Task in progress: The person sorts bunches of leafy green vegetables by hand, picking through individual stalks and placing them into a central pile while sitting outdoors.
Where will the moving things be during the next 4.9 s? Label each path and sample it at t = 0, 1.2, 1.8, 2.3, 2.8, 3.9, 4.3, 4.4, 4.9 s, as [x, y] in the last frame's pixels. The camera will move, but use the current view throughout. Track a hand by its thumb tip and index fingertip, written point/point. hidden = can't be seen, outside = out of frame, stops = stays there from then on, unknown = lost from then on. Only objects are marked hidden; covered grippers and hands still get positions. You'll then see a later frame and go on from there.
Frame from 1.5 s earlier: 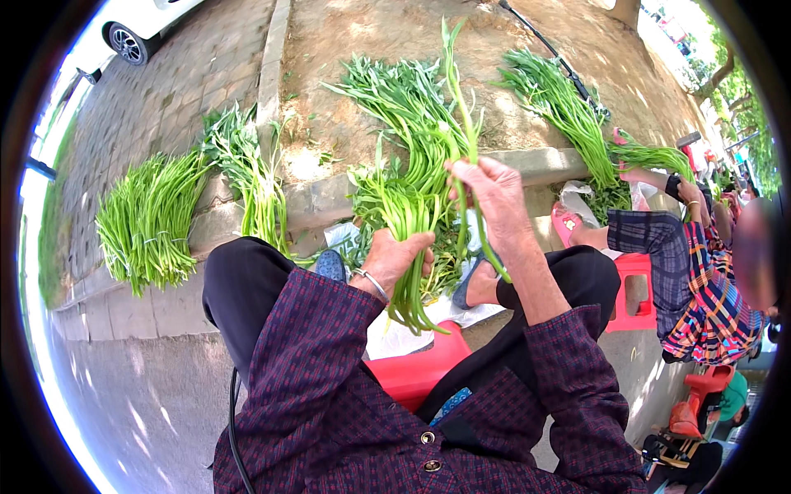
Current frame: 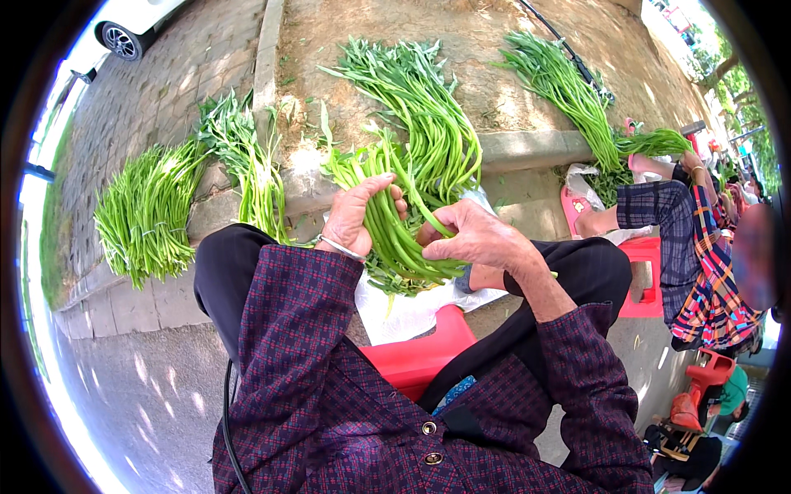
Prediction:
bunch of water spinach: [381, 207] [382, 186] [395, 190] [328, 136] [385, 171] [513, 148] [520, 143] [509, 143] [411, 192]
water spinach stalk: [418, 204] [450, 180] [417, 214] hidden hidden hidden hidden hidden hidden
left hand: [384, 177]/[391, 178] [401, 194]/[406, 191] [413, 201]/[421, 185] [314, 166]/[338, 154] [414, 204]/[417, 190] [458, 271]/[460, 269] [446, 251]/[446, 247] [447, 246]/[450, 242] [435, 207]/[438, 210]
right hand: [432, 253]/[431, 248] [452, 172]/[430, 188] [428, 173]/[416, 196] [497, 148]/[479, 154] [466, 167]/[439, 182] [512, 161]/[487, 141] [507, 157]/[480, 134] [507, 149]/[478, 126] [457, 170]/[461, 180]

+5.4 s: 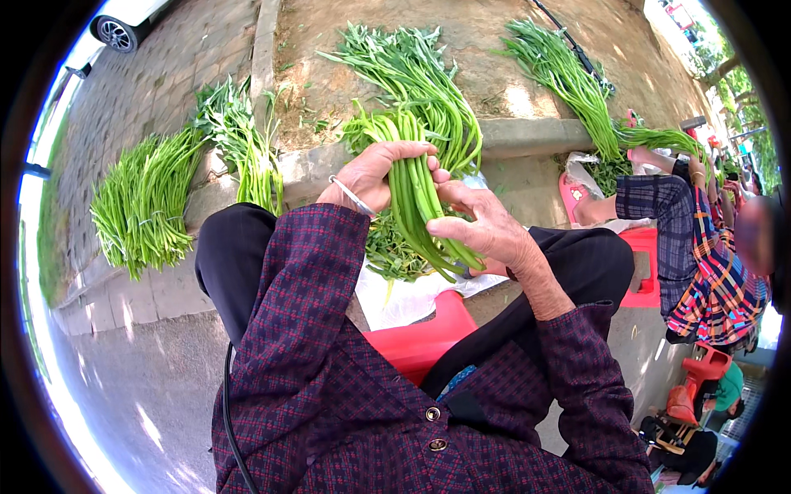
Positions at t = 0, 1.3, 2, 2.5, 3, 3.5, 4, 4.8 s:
bunch of water spinach: [412, 183] [431, 159] [417, 160] [347, 100] [207, 22] [237, 151] [249, 151] [257, 164]
left hand: [425, 144]/[438, 151] [434, 147]/[453, 178] [443, 195]/[443, 193] [375, 71]/[389, 84] outside [250, 172]/[251, 169] [279, 181]/[278, 184] [294, 207]/[286, 209]
right hand: [433, 228]/[422, 206] [431, 210]/[416, 210] [399, 231]/[399, 209] [435, 213]/[432, 202] [420, 255]/[421, 232] [414, 264]/[413, 240] stops

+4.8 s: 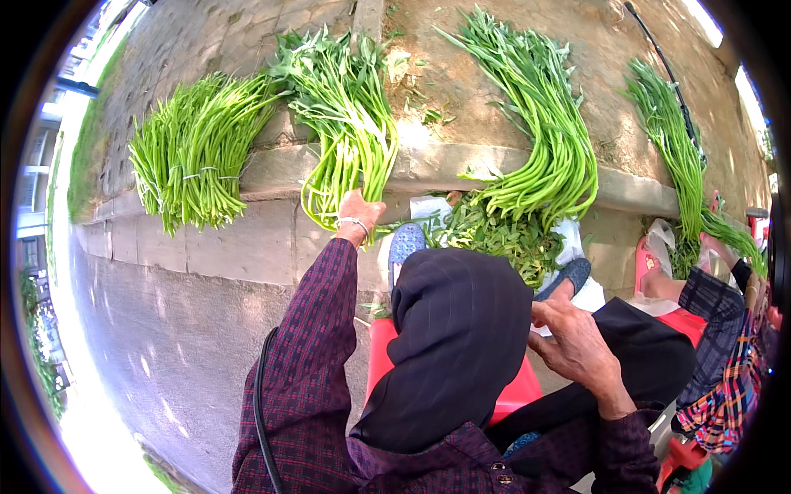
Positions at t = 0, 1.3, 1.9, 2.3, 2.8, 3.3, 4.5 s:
bunch of water spinach: [350, 138] [353, 117] [363, 125] stops
left hand: [384, 202]/[373, 200] [380, 155]/[365, 131] [626, 262]/[626, 246] [584, 328]/[582, 319] [572, 320]/[568, 311] [562, 317]/[557, 308] [560, 314]/[558, 305]
right hand: [528, 336]/[529, 306] [533, 345]/[544, 326] [615, 186]/[611, 192] [589, 187]/[592, 192] [588, 174]/[588, 179] [583, 158]/[587, 167] [579, 164]/[581, 165]

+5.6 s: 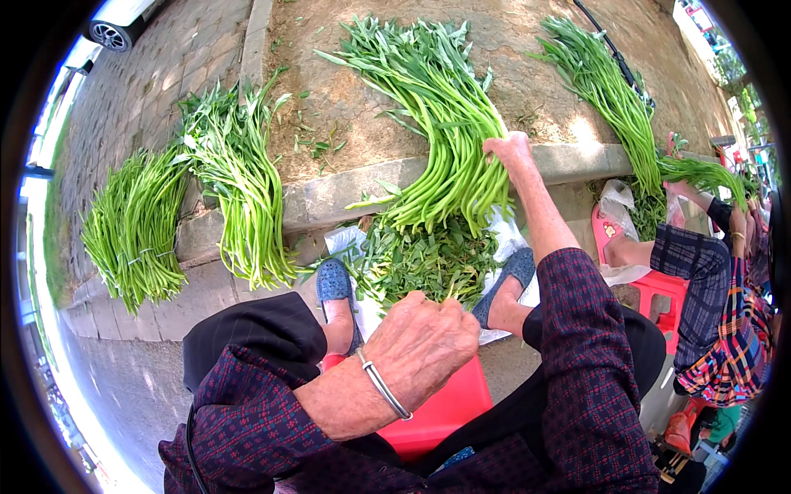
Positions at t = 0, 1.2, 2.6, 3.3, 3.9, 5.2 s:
bunch of water spinach: [484, 130] [573, 134] [585, 192] [562, 195] [487, 188] [433, 195]
right hand: [485, 146]/[491, 149] [593, 205]/[582, 211] [585, 241]/[575, 241] [585, 246]/[567, 245] [524, 267]/[515, 256] [491, 297]/[490, 284]

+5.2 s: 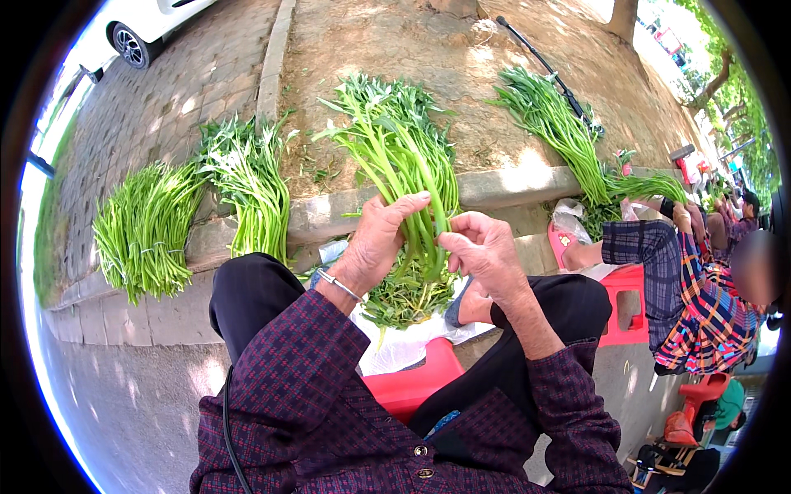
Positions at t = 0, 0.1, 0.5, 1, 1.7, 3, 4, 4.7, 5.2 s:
bunch of water spinach: [405, 179] [406, 179] [403, 182] [405, 180] [414, 192] [407, 201] [397, 208] stops
left hand: [423, 194]/[431, 194] [420, 194]/[427, 191] [418, 201]/[428, 193] [418, 207]/[424, 195] [417, 216]/[431, 209] [393, 210]/[411, 220] [384, 219]/[404, 228] [393, 216]/[404, 236] [399, 220]/[407, 236]
right hand: [444, 236]/[444, 234] [450, 233]/[449, 230] [451, 229]/[449, 222] [444, 232]/[447, 221] [450, 238]/[447, 224] [432, 258]/[431, 252] [496, 210]/[492, 208] [503, 188]/[503, 192] [537, 178]/[537, 175]

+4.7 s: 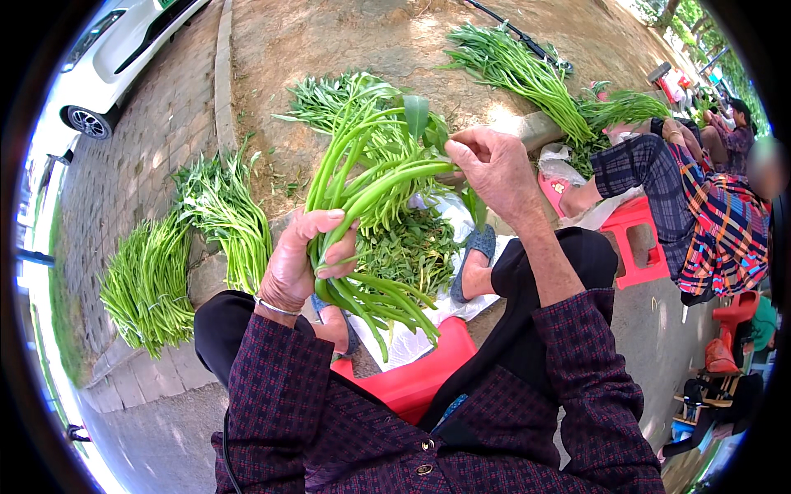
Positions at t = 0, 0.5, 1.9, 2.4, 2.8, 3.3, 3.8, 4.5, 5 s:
bunch of water spinach: [340, 191] [344, 196] [340, 180] [325, 182] [280, 194] [307, 192] [333, 189] [280, 187] [268, 185]
few water spinach stalks: hidden hidden hidden [415, 162] [458, 123] [441, 144] [412, 173] [446, 136] [482, 101]
left hand: [333, 209]/[353, 225] [341, 211]/[357, 225] [353, 184]/[364, 185] [349, 190]/[358, 186] [283, 178]/[298, 177] [313, 178]/[331, 177] [352, 186]/[358, 182] [300, 172]/[307, 180] [277, 171]/[292, 171]
right hand: [452, 146]/[457, 150] [488, 124]/[490, 122] [387, 205]/[389, 217] [427, 181]/[416, 176] [479, 133]/[463, 140] [446, 138]/[426, 142] [402, 157]/[396, 167] [461, 147]/[447, 150] [511, 114]/[493, 119]

